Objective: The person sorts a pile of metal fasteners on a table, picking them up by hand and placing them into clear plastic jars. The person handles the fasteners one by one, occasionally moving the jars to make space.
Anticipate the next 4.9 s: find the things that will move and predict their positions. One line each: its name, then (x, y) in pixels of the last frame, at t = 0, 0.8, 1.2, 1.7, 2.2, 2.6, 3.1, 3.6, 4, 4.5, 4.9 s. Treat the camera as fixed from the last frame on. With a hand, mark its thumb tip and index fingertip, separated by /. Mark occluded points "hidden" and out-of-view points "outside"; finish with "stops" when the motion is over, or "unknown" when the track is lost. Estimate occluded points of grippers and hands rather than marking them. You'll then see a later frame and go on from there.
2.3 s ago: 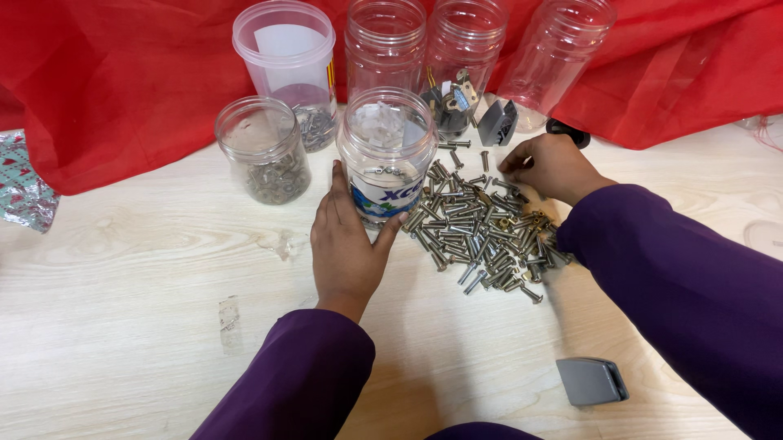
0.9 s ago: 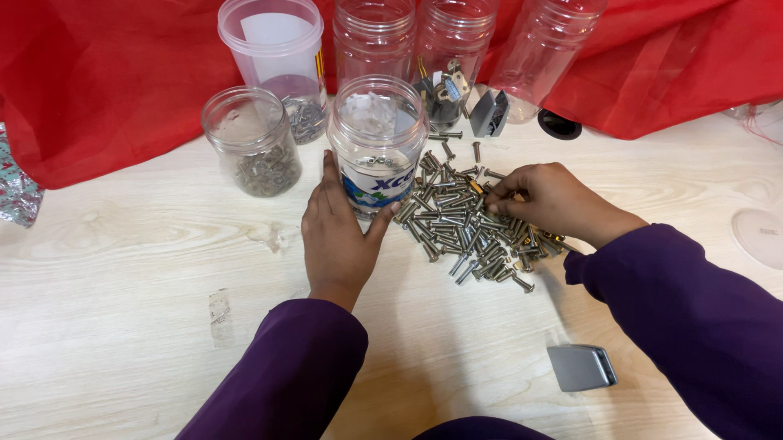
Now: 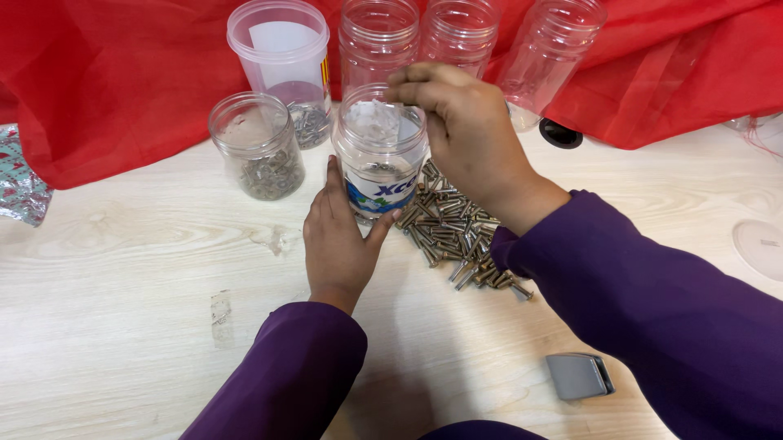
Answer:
right hand: (423, 106)/(391, 92) (453, 151)/(434, 139) (432, 188)/(422, 178) (419, 189)/(422, 183) (434, 124)/(433, 108) (413, 129)/(410, 85) (452, 161)/(467, 99) (549, 215)/(538, 201) (536, 215)/(529, 204) (534, 200)/(535, 203) (523, 213)/(529, 209)

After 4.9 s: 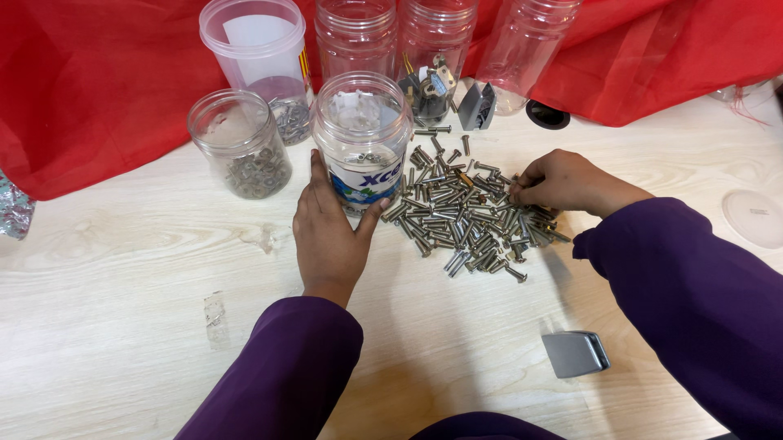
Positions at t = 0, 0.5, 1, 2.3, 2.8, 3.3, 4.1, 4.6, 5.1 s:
pile of metal screws: (469, 213) (469, 213) (469, 213) (469, 213) (469, 213) (469, 213) (457, 211) (445, 193) (447, 192)
right hand: (513, 199)/(519, 195) (504, 207)/(516, 199) (498, 178)/(499, 187) (472, 121)/(451, 107) (369, 99)/(336, 91) (434, 72)/(399, 51) (477, 284)/(472, 193) (450, 234)/(456, 159) (476, 199)/(469, 187)

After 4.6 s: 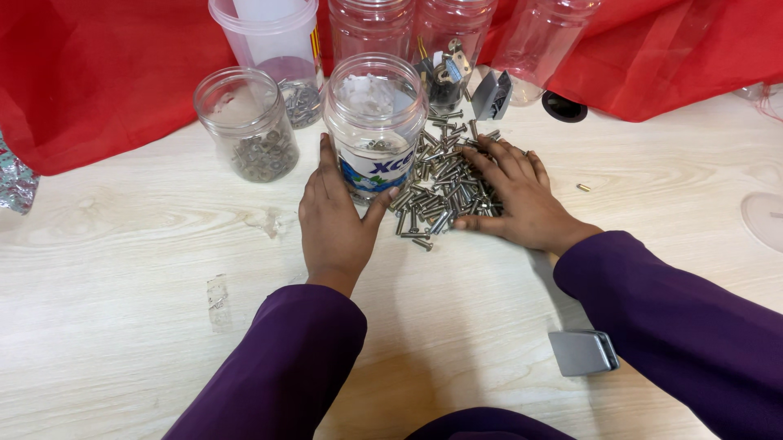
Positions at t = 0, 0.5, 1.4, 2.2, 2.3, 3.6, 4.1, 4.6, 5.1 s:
right hand: (458, 226)/(467, 150) (485, 191)/(479, 179) (418, 88)/(417, 78) (523, 185)/(514, 175) (521, 190)/(513, 180) (475, 139)/(478, 133) (393, 90)/(388, 73) (452, 113)/(445, 90) (447, 266)/(420, 217)

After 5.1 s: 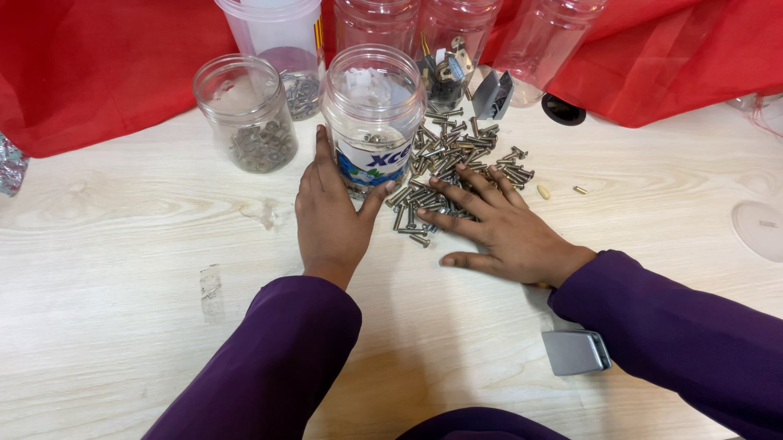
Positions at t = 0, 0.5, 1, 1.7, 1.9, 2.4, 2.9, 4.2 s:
clear plastic jar with blue Xcel label: (373, 121) (369, 118) (359, 115) (356, 113) (354, 112) (360, 116) stops
left hand: (394, 184)/(317, 129) (390, 182)/(311, 128) (381, 178)/(303, 127) (377, 174)/(297, 127) (376, 173)/(297, 125) (379, 176)/(307, 129) stops
right hand: (444, 264)/(419, 215) (462, 191)/(448, 160) (463, 181)/(472, 142) (429, 192)/(427, 144) (433, 182)/(431, 152) (451, 138)/(429, 125) (447, 143)/(442, 136) (430, 86)/(428, 86)

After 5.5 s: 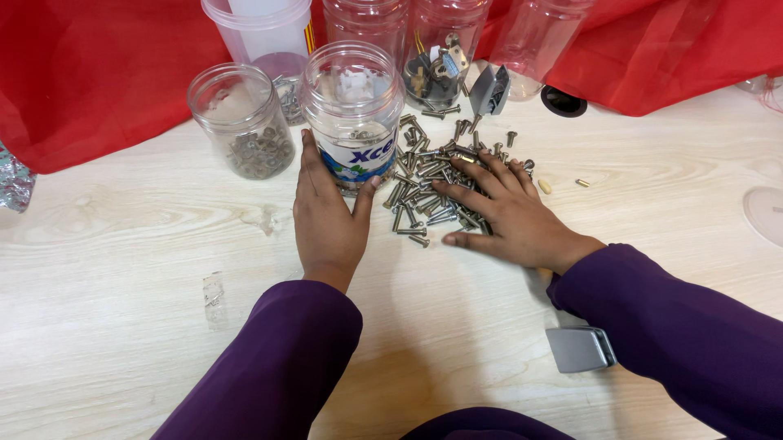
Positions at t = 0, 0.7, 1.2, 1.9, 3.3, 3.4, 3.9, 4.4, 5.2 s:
small brass fastener: hidden hidden hidden hidden (506, 205) (504, 205) (512, 192) (470, 84) (368, 79)
right hand: (447, 244)/(435, 186) (479, 175)/(474, 156) (525, 183)/(487, 164) (537, 204)/(534, 194) (518, 217)/(510, 200) (515, 220)/(510, 202) (522, 204)/(525, 194) (480, 96)/(465, 73) (385, 150)/(370, 89)

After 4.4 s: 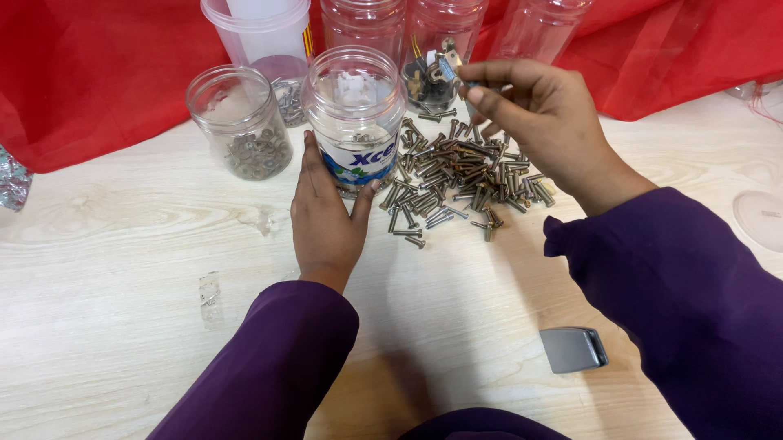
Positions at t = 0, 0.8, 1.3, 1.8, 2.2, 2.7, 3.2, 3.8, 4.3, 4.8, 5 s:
small brass fastener: (467, 84) (366, 79) hidden hidden hidden hidden hidden hidden hidden hidden hidden
right hand: (477, 96)/(462, 73) (383, 149)/(368, 88) (407, 174)/(405, 83) (473, 232)/(483, 164) (489, 222)/(480, 185) (495, 211)/(485, 195) (508, 204)/(492, 188) (507, 185)/(502, 176) (508, 192)/(500, 176) (502, 192)/(490, 183) (475, 203)/(462, 188)

